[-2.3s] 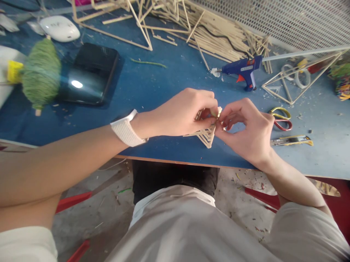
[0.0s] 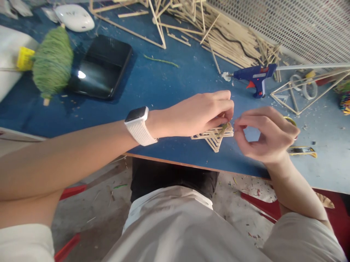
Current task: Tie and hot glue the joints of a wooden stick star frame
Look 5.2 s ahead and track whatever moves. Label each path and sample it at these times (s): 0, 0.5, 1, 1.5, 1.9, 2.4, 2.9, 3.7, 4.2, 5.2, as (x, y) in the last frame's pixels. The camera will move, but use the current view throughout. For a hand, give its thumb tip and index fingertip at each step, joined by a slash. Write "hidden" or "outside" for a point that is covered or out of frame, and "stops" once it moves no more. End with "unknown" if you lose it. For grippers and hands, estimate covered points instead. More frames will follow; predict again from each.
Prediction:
short green twine piece: (224, 127) (225, 129) (225, 125) (227, 126) (227, 126) (226, 124) (226, 121) (224, 123) (224, 122) (225, 119)
left hand: (222, 118)/(225, 123) (223, 120)/(226, 124) (219, 117)/(225, 122) (221, 128)/(218, 131) (222, 128)/(219, 130) (215, 124)/(215, 130) (207, 125)/(206, 129) (215, 117)/(218, 122) (215, 121)/(214, 129) (213, 121)/(210, 127)
right hand: (238, 124)/(231, 125) (236, 125)/(228, 126) (231, 126)/(229, 125) (233, 126)/(231, 125) (234, 126)/(232, 127) (235, 127)/(230, 129) (233, 128)/(230, 130) (230, 128)/(227, 130) (228, 131)/(224, 129) (229, 129)/(224, 129)

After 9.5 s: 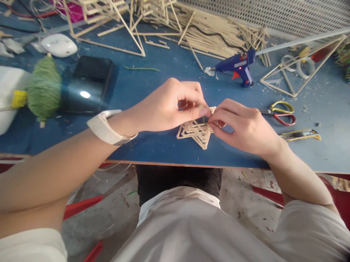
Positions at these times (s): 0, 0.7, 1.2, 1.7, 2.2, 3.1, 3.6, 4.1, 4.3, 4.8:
blue hot glue gun: (236, 65) (236, 65) (236, 65) (236, 65) (237, 63) (238, 56) (281, 23) (270, 88) (262, 94) (231, 147)
left hand: (209, 112)/(204, 119) (207, 115)/(198, 124) (205, 120)/(200, 126) (201, 119)/(202, 126) (201, 120)/(201, 125) (199, 119)/(201, 126) (200, 117)/(201, 126) (200, 118)/(199, 126) (200, 118)/(202, 121) (204, 118)/(200, 123)
right hand: (214, 122)/(209, 126) (215, 123)/(211, 129) (216, 122)/(211, 127) (235, 104)/(246, 104) (234, 74)/(242, 69) (235, 67)/(243, 58) (275, 45)/(286, 30) (262, 113)/(262, 104) (249, 125)/(247, 112) (224, 161)/(232, 152)

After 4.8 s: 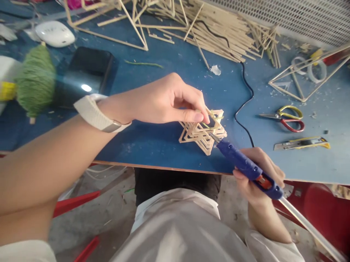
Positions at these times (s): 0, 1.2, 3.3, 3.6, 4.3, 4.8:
blue hot glue gun: (249, 169) (240, 163) hidden (277, 104) (255, 105) (252, 107)
short green twine piece: (211, 119) (210, 122) (211, 122) (210, 122) (206, 124) (205, 124)
left hand: (210, 123)/(205, 127) (210, 120)/(204, 126) (210, 118)/(206, 124) (209, 119)/(209, 121) (211, 119)/(206, 121) (210, 118)/(206, 121)
right hand: (229, 170)/(237, 160) (224, 159)/(231, 161) unknown

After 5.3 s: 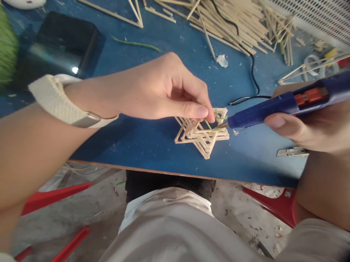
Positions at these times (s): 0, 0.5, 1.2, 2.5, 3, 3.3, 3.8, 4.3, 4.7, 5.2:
blue hot glue gun: (287, 105) (287, 106) (288, 109) (297, 106) (293, 109) (303, 106) (309, 104) (283, 106) stops
wooden stick star frame: (201, 132) (203, 132) (204, 132) (207, 130) (207, 128) (207, 129) (206, 130) (207, 131) stops

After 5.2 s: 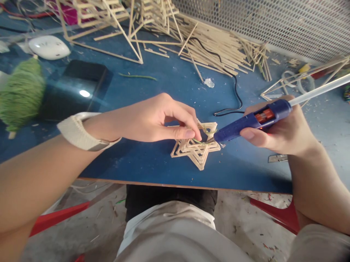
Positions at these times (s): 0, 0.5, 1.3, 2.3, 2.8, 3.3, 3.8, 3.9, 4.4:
blue hot glue gun: (253, 122) (257, 123) (255, 129) (257, 123) (260, 124) (261, 125) (260, 129) (260, 130) (266, 127)
right hand: (231, 136)/(262, 135) (232, 138)/(263, 137) (228, 153)/(250, 138) (231, 140)/(258, 135) (236, 137)/(255, 132) (231, 147)/(268, 139) (234, 147)/(252, 134) (233, 146)/(251, 135) (239, 143)/(256, 127)

